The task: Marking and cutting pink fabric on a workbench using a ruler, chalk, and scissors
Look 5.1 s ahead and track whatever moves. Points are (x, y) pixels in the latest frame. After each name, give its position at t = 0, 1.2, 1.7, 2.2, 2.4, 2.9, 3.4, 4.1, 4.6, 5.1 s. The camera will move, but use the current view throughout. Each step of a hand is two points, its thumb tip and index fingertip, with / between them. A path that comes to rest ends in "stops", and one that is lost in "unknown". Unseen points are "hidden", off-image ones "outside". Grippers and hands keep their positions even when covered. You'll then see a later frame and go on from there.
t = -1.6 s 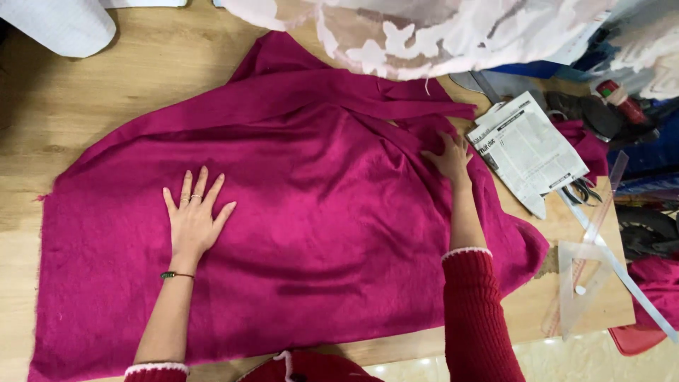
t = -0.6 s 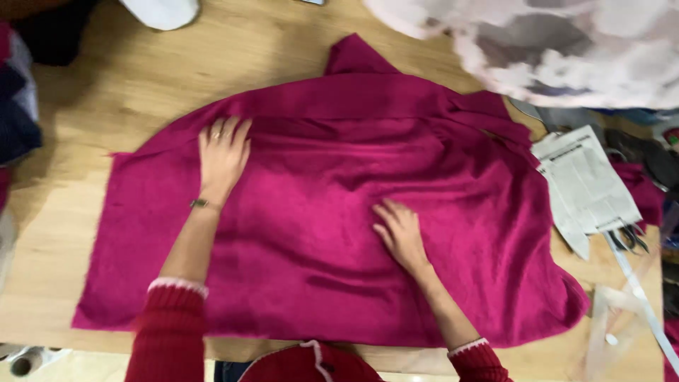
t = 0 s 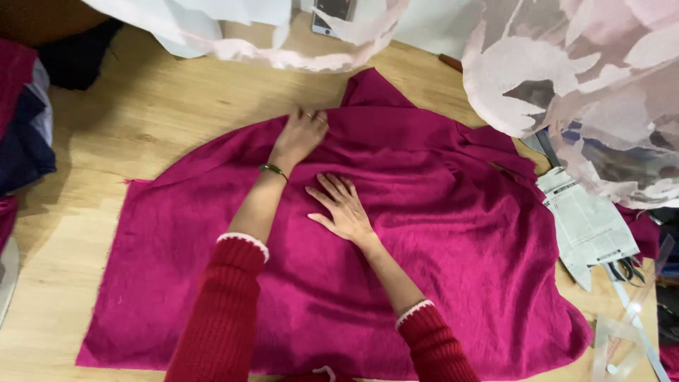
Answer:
large magenta fabric piece: (339, 249) (319, 241) (339, 236) (339, 237) (341, 238) (343, 240) (341, 245) (324, 247) (296, 224) (294, 220)
left hand: (319, 129)/(324, 124) (192, 143)/(189, 145) (297, 264)/(292, 243) (204, 239)/(181, 226) (283, 301)/(270, 271) (242, 293)/(224, 265) (218, 288)/(193, 264) (171, 302)/(144, 279) (162, 311)/(135, 288) (161, 312)/(133, 288)
right hand: (309, 219)/(306, 192) (313, 216)/(311, 189) (330, 304)/(321, 274) (390, 249)/(393, 230) (341, 363)/(332, 329) (491, 252)/(503, 239) (510, 319)/(526, 307) (344, 213)/(346, 194) (240, 149)/(225, 130) (181, 147)/(171, 131)

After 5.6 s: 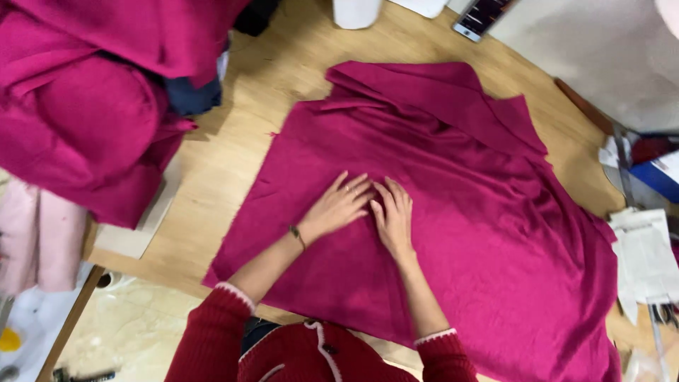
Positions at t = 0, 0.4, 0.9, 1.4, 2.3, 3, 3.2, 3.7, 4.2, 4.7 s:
large magenta fabric piece: (430, 223) (423, 223) (427, 218) (415, 218) (421, 225) (424, 224) (432, 223) (420, 218) (421, 224) (421, 224)
translucent triangular set square: (642, 368) (642, 368) (642, 368) (642, 368) (642, 368) (642, 368) (642, 368) (642, 368) (642, 368) outside
left hand: (366, 213)/(369, 197) (319, 166)/(315, 140) (297, 194)/(282, 168) (200, 279)/(194, 288) (201, 278)/(182, 281) (262, 278)/(237, 254) (257, 276)/(226, 256) (386, 307)/(386, 276) (401, 314)/(402, 281) (392, 315)/(398, 284)
right hand: (371, 203)/(372, 185) (451, 222)/(460, 208) (550, 342)/(564, 339) outside outside (505, 325)/(518, 316) (506, 324)/(519, 316) (496, 342)/(512, 334) outside outside

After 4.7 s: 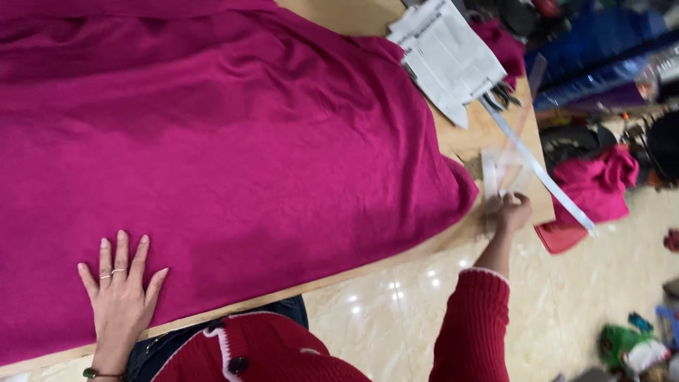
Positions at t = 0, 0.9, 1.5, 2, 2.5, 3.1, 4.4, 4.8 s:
translucent triangular set square: (504, 177) (505, 173) (511, 172) (465, 167) (396, 159) (27, 283) outside outside
small white tailor's chalk: (503, 193) hidden hidden hidden hidden (108, 291) (90, 311) (107, 332)
left hand: (166, 272)/(145, 237) (167, 262)/(145, 228) (167, 268)/(150, 238) (167, 274)/(149, 245) (51, 294)/(3, 274) outside outside outside
right hand: (509, 192)/(514, 192) (503, 214)/(507, 220) (498, 208)/(503, 218) unknown

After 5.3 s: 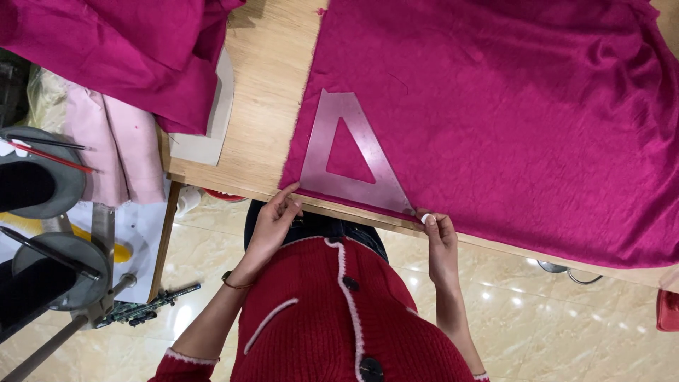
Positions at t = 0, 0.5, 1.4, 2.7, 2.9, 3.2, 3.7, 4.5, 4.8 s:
small white tailor's chalk: (426, 219) (423, 220) (421, 219) (419, 218) (418, 213) (410, 197) (406, 199) (414, 167) (402, 163)
right hand: (432, 217)/(428, 219) (428, 219)/(424, 221) (427, 217)/(423, 219) (423, 215)/(419, 217) (422, 210)/(418, 210) (413, 195)/(410, 195) (409, 196)/(406, 197) (419, 165)/(416, 165) (407, 160)/(402, 162)

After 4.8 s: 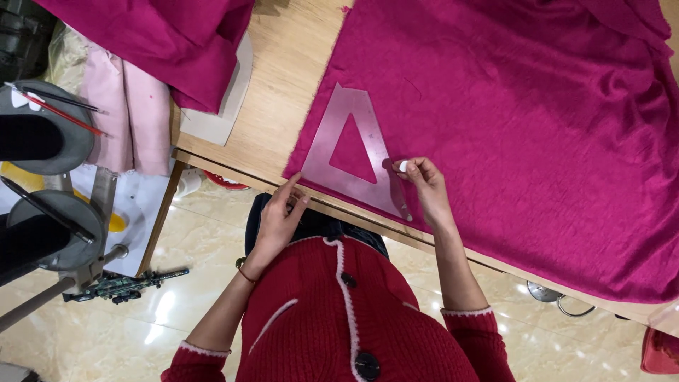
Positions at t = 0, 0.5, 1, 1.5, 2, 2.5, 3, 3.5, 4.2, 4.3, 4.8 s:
translucent triangular set square: (352, 156) (354, 155) (357, 157) (358, 157) (355, 158) (358, 161) (362, 162) (367, 157) (359, 159) stops
small white tailor's chalk: (404, 166) (407, 167) (409, 170) (407, 171) (400, 160) (388, 149) (322, 147) (354, 143) (394, 138) (402, 153) (391, 151)
left hand: (307, 196)/(300, 173) (308, 199)/(302, 175) (308, 199)/(304, 177) (308, 199)/(305, 177) (361, 270)/(379, 252) outside (356, 198)/(342, 165) (363, 192)/(340, 157) (354, 195)/(334, 154) (351, 195)/(333, 155) (346, 196)/(332, 153)
right hand: (410, 162)/(405, 165) (412, 164)/(407, 167) (414, 168)/(409, 170) (413, 167)/(408, 168) (406, 157)/(403, 159) (394, 145)/(390, 146) (323, 150)/(321, 145) (302, 163)/(312, 159) (394, 135)/(394, 133) (402, 148)/(400, 148) (393, 146)/(391, 146)

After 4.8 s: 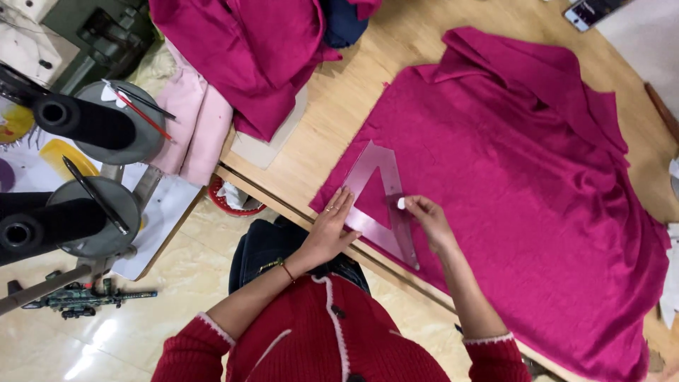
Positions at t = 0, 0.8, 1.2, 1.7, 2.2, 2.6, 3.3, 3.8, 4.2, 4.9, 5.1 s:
translucent triangular set square: (376, 202) (311, 158) (214, 29) (218, 2) hidden hidden hidden hidden (214, 22) stops
small white tailor's chalk: (402, 203) (340, 166) (307, 186) (333, 213) (504, 293) hidden hidden hidden (407, 284) (282, 230) (281, 232)
long clear ruler with red markings: hidden hidden hidden hidden outside outside outside outside (536, 208) (366, 134) (358, 130)
left hand: (359, 236)/(354, 195) (299, 194)/(296, 168) (208, 98)/(198, 78) (226, 63)/(185, 39) (408, 236)/(410, 217) (480, 309)/(486, 300) (490, 317)/(493, 309) (458, 295)/(463, 287) (420, 205)/(430, 185) (339, 150)/(349, 135) (330, 148)/(343, 131)
right hand: (405, 199)/(402, 199) (343, 166)/(338, 163) (310, 182)/(303, 183) (338, 211)/(332, 213) (507, 299)/(504, 294) outside outside outside (419, 289)/(412, 290) (289, 228)/(286, 233) (288, 230)/(284, 235)

